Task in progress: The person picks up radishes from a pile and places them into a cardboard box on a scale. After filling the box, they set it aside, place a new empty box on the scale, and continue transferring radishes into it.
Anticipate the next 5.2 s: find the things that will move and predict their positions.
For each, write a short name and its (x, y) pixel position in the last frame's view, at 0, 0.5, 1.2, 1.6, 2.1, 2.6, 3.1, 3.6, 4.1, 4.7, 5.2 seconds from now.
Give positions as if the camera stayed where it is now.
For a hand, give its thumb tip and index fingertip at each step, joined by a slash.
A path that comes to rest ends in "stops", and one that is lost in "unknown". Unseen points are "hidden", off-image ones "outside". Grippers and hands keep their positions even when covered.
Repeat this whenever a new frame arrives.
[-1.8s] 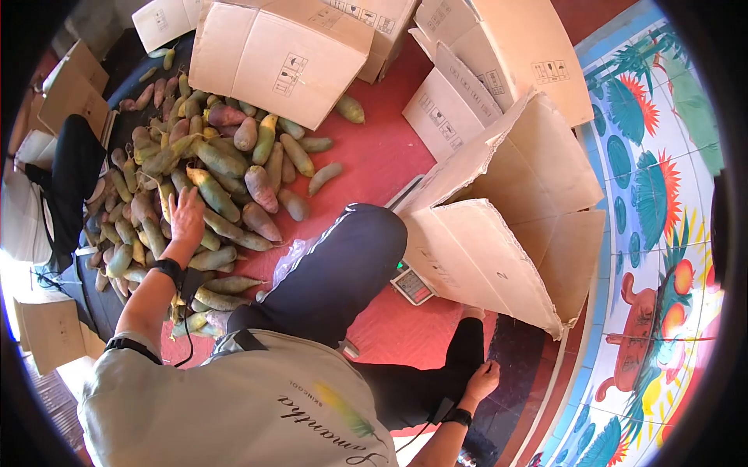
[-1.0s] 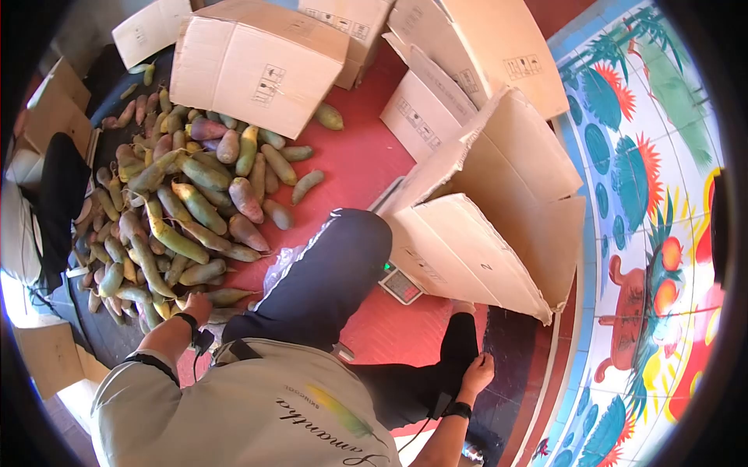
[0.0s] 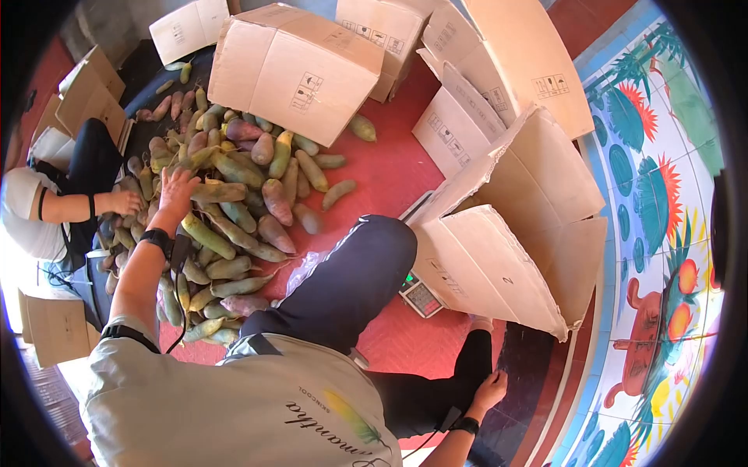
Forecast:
worn cardboard box with radishes: (508, 228) (508, 228) (508, 228) (508, 228) (508, 228) (508, 228) (508, 228) (511, 218) (525, 222) (523, 224) (522, 230)
left hand: (184, 196)/(196, 180) (216, 215)/(219, 192) (255, 204)/(260, 193) (316, 210)/(324, 193) (330, 199)/(338, 173) (414, 217)/(425, 195) (438, 235)/(447, 201) (446, 245)/(449, 212) (502, 167)/(496, 151) (487, 165)/(472, 164) (479, 187)/(467, 187)
right hand: (497, 372)/(498, 370) (501, 368)/(501, 367) (509, 358)/(510, 356) (508, 352)/(509, 349) (563, 370)/(561, 365) (551, 350)/(546, 347) (546, 314)/(552, 302) (556, 298)/(557, 287) (593, 291)/(585, 283) (575, 299)/(566, 299) (569, 318)/(564, 317)

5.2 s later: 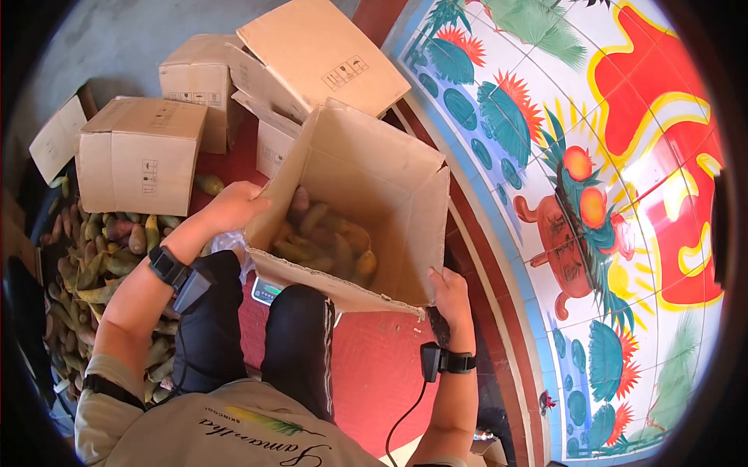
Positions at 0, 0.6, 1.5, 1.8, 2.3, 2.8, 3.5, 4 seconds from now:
worn cardboard box with radishes: (348, 216) (382, 244) (460, 332) (444, 355) (451, 366) (444, 366) (439, 365) (447, 364)
left hand: (267, 203)/(262, 207) (298, 223)/(284, 225) (425, 283)/(420, 282) (431, 307)/(424, 306) (430, 364)/(421, 362) (346, 272)/(344, 270) (232, 251)/(234, 240) (244, 253)/(246, 245)
right hand: (432, 271)/(431, 272) (454, 334)/(452, 343) (481, 407)/(479, 421) (455, 411)/(452, 420) (478, 421)/(478, 429) (498, 380)/(504, 381) (395, 272)/(392, 276) (389, 319)/(387, 322)

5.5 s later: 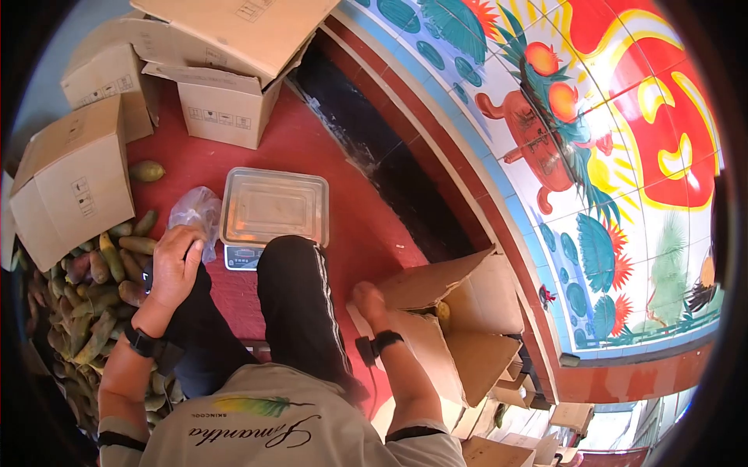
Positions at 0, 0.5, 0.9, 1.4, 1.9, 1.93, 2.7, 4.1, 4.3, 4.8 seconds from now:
worn cardboard box with radishes: (444, 333) (444, 324) (448, 335) (453, 369) (459, 370) (459, 370) (458, 390) hidden hidden hidden
left hand: (201, 242)/(198, 240) (201, 239)/(201, 240) (219, 235)/(215, 236) (218, 239)/(213, 239) (223, 238)/(216, 240) (223, 238)/(216, 240) (248, 234)/(237, 236) (220, 250)/(212, 250) (194, 208)/(192, 208) (154, 50)/(146, 37)
right hand: (356, 290)/(356, 288) (369, 279)/(371, 281) (377, 292)/(380, 291) (391, 373)/(394, 366) (379, 346)/(381, 345) (382, 345)/(384, 345) (406, 398)/(408, 398) (305, 173)/(306, 169) (296, 157)/(297, 152) (285, 101)/(292, 88)

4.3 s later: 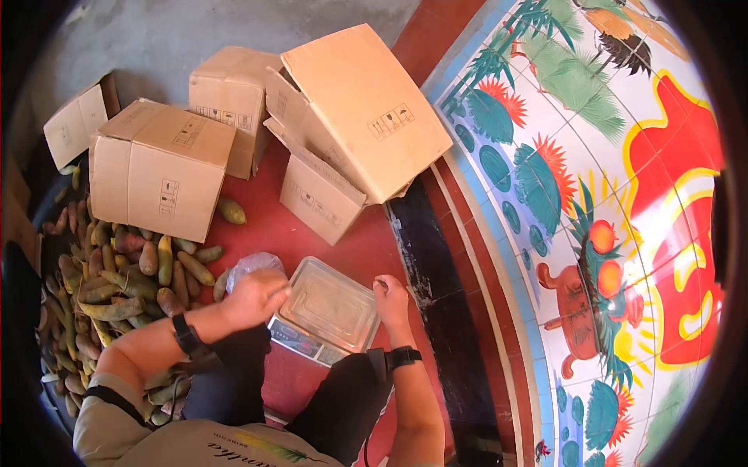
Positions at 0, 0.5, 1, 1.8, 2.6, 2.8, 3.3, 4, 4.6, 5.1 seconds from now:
empty cardboard box: (360, 114) (360, 114) (363, 113) (395, 122) (499, 168) (491, 190) (494, 231) (396, 273) (372, 269) (367, 282)
left hand: (288, 294)/(284, 291) (292, 122)/(288, 105) (303, 85)/(293, 80) (390, 78)/(391, 75) (472, 190)/(478, 178) (480, 230)/(476, 221) (464, 307)/(454, 294) (352, 346)/(344, 338) (282, 338)/(290, 330) (187, 332)/(188, 327)
right hand: (377, 282)/(379, 277) (385, 229)/(393, 219) (386, 214)/(396, 207) (408, 222)/(405, 215) (434, 286)/(428, 275) (424, 308)/(410, 300) (407, 342)/(392, 330) (351, 346)/(342, 339) (409, 364)/(408, 351) (430, 365)/(440, 353)

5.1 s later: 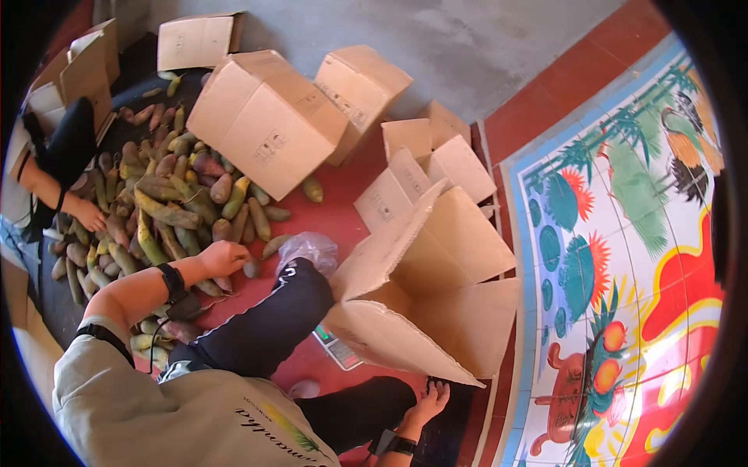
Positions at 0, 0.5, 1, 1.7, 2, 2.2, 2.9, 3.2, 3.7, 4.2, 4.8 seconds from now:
plump purple radish: (181, 330) (181, 330) (181, 330) (181, 330) (181, 330) (185, 333) (187, 328) (189, 301) (285, 313) stops
left hand: (243, 264)/(246, 260) (177, 340)/(182, 333) (162, 354)/(172, 342) (156, 336)/(159, 321) (172, 337)/(164, 323) (176, 340)/(167, 332) (181, 323)/(177, 319) (175, 295)/(174, 289) (158, 331)/(156, 327) (152, 334)/(152, 323) (175, 324)/(174, 317)

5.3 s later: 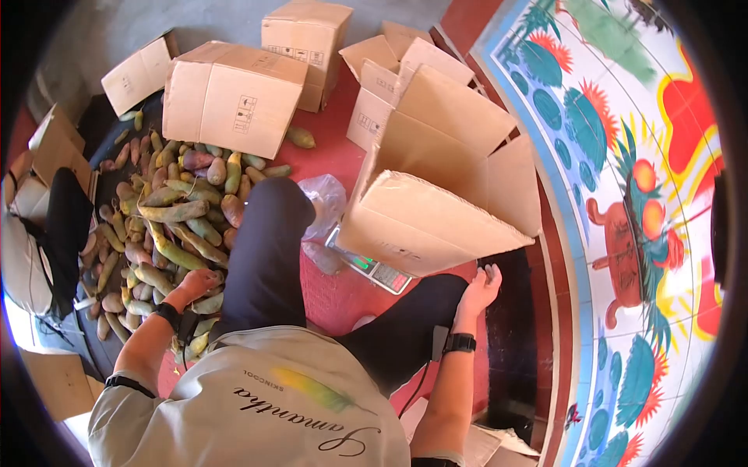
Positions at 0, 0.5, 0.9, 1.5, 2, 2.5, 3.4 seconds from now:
left hand: (215, 285)/(216, 281) (203, 285)/(205, 283) (216, 248)/(218, 242) (251, 198)/(251, 184) (277, 298)/(286, 293) (296, 309)/(304, 303) (304, 300)/(308, 297)
right hand: (483, 271)/(493, 264) (483, 272)/(493, 264) (479, 269)/(488, 261) (482, 279)/(480, 276) (489, 298)/(488, 296) (485, 291)/(485, 290) (485, 291)/(491, 288)

